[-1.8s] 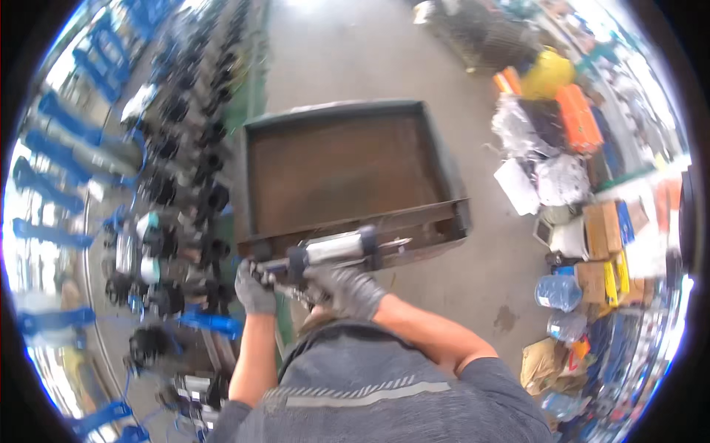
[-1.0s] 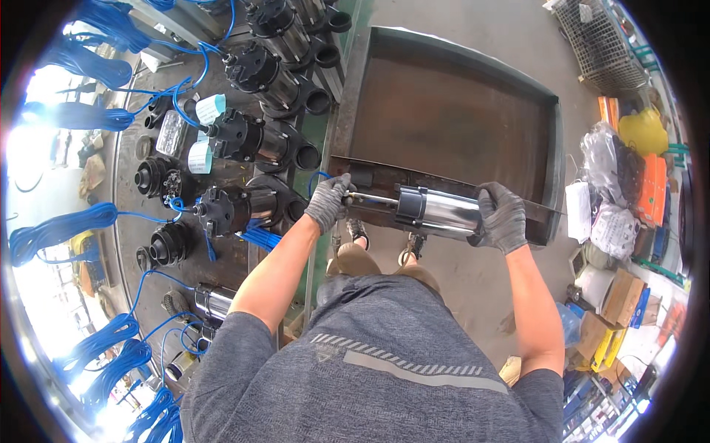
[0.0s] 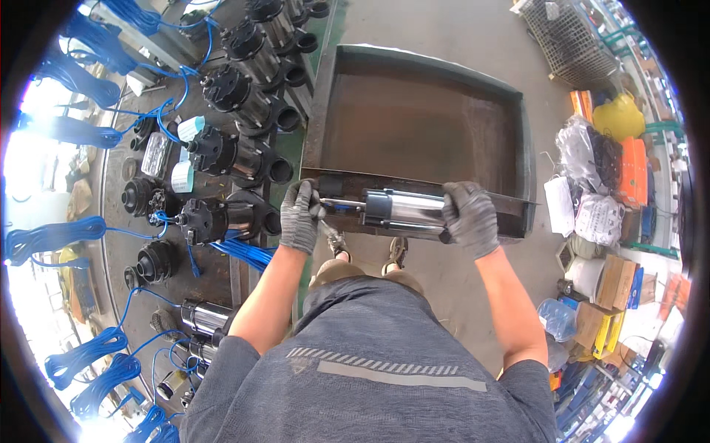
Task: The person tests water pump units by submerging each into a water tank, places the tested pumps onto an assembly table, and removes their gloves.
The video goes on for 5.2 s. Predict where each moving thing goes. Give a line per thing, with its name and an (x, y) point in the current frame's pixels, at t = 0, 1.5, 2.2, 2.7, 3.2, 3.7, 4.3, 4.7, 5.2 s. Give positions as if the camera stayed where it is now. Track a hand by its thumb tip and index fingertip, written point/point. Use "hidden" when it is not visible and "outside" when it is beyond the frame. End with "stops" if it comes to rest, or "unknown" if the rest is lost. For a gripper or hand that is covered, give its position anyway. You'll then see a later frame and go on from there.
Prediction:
steel and black water pump with blue cable: (413, 212) (416, 214) (477, 212) (471, 169) (418, 152) (402, 153) (404, 158) stops
metal test fitting tube: (343, 204) (332, 197) (398, 188) (410, 152) hidden hidden (353, 162) (348, 162) (341, 164)
left hand: (308, 180)/(313, 179) (340, 245)/(337, 244) (365, 209)/(366, 180) (357, 169)/(350, 171) (352, 156)/(347, 159) (343, 151)/(336, 150) (337, 148)/(329, 151) (334, 148)/(326, 151) (332, 148)/(323, 150)
right hand: (446, 197)/(448, 186) (475, 208)/(478, 189) (531, 214)/(525, 215) (514, 161)/(513, 162) (448, 148)/(449, 143) (434, 154)/(431, 140) (488, 168)/(489, 163) (502, 171)/(505, 177) (502, 170)/(505, 175)

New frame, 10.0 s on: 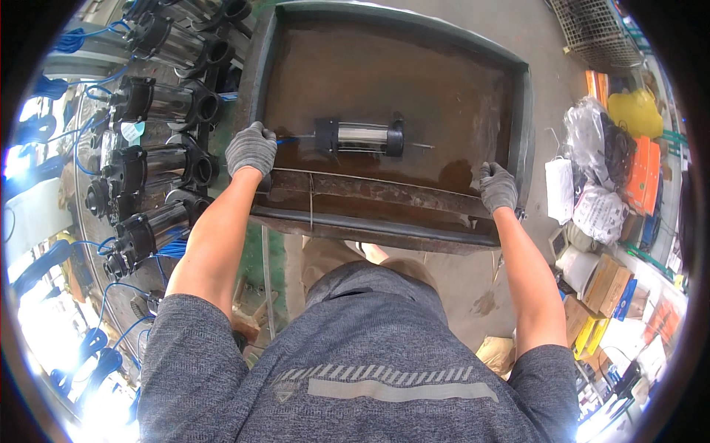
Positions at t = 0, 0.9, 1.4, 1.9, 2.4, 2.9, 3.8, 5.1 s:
left hand: (267, 131)/(260, 135) (268, 132)/(260, 135) (270, 131)/(262, 135) (269, 130)/(263, 133) (269, 129)/(264, 133) (271, 131)/(265, 134) (321, 126)/(319, 119) (355, 115)/(351, 131)

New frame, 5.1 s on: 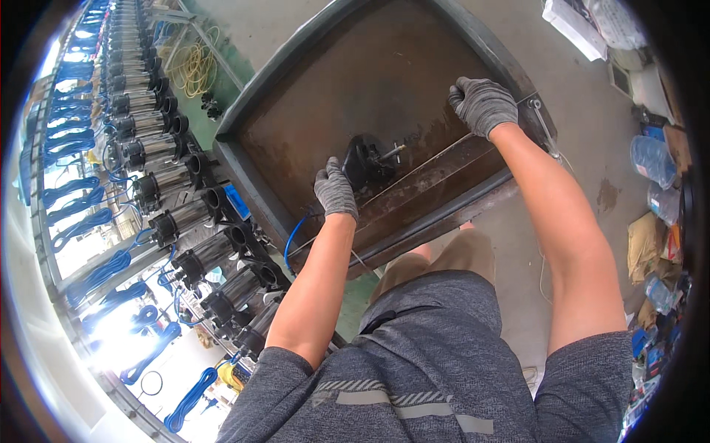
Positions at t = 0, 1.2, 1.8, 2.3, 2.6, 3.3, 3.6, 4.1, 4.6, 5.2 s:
steel and black water pump with blue cable: (361, 166) (366, 165) (360, 165) (306, 199) (306, 237) (378, 247) (387, 231) (375, 237) (387, 230) (389, 227)
metal test fitting tube: hidden hidden hidden hidden (239, 278) (313, 290) (319, 274) (332, 257) (341, 253) (343, 248)
left hand: (330, 157)/(340, 168) (338, 155)/(342, 164) (329, 155)/(338, 164) (259, 193)/(278, 193) (268, 232)/(290, 228) (408, 228)/(412, 237) (370, 257)/(362, 252) (331, 266)/(328, 253) (326, 242)/(337, 241) (327, 244)/(336, 239)
right hand: (456, 87)/(464, 91) (456, 89)/(464, 91) (455, 88)/(463, 89) (392, 174)/(383, 160) (381, 206)/(380, 196) (449, 199)/(446, 197) (453, 196)/(447, 195) (373, 236)/(374, 219) (387, 209)/(392, 200) (388, 204)/(393, 193)

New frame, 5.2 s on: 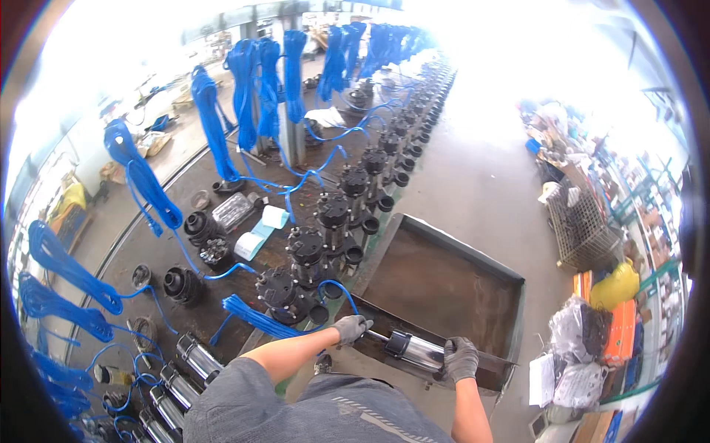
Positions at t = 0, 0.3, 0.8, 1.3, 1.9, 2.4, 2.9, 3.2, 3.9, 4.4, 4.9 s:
metal test fitting tube: (376, 336) (375, 336) (375, 336) (371, 333) (371, 333) (372, 332) (370, 316) (367, 310) stops
left hand: (372, 324)/(366, 328) (362, 339)/(365, 329) (369, 331)/(367, 321) (364, 322)/(363, 328) (365, 319)/(364, 322) (361, 323)/(359, 325) (360, 305)/(354, 310) (360, 307)/(357, 300) (380, 346)/(380, 328) (383, 355)/(392, 328) (380, 355)/(390, 326)
right hand: (449, 342)/(451, 342) (448, 342)/(450, 341) (445, 342)/(447, 342) (444, 341)/(447, 342) (444, 342)/(446, 343) (446, 342)/(448, 343) (448, 342)/(450, 341) (449, 341)/(451, 340) (485, 333)/(479, 331) (449, 376)/(450, 374) (455, 358)/(452, 371)

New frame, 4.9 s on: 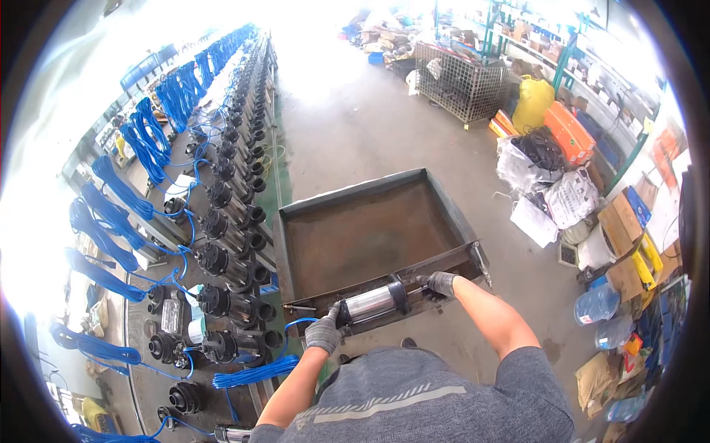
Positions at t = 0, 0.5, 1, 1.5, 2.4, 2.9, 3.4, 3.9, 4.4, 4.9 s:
steel and black water pump with blue cable: (369, 305) (369, 304) (369, 304) (368, 305) (365, 306) (369, 305) (391, 292) (398, 290) (398, 290) (372, 297)
left hand: (348, 331)/(335, 303) (348, 331)/(334, 302) (347, 331)/(334, 303) (347, 331)/(334, 302) (338, 333)/(323, 303) (308, 327)/(306, 331) (316, 305)/(317, 307) (329, 309)/(330, 310) (330, 307)/(332, 311) (258, 322)/(264, 327)
right hand: (415, 281)/(424, 293) (417, 299)/(428, 301) (417, 289)/(411, 288) (413, 281)/(413, 286) (478, 263)/(481, 264) (393, 289)/(397, 281) (429, 284)/(422, 273) (431, 288)/(426, 273) (431, 286)/(426, 274) (418, 276)/(414, 262)

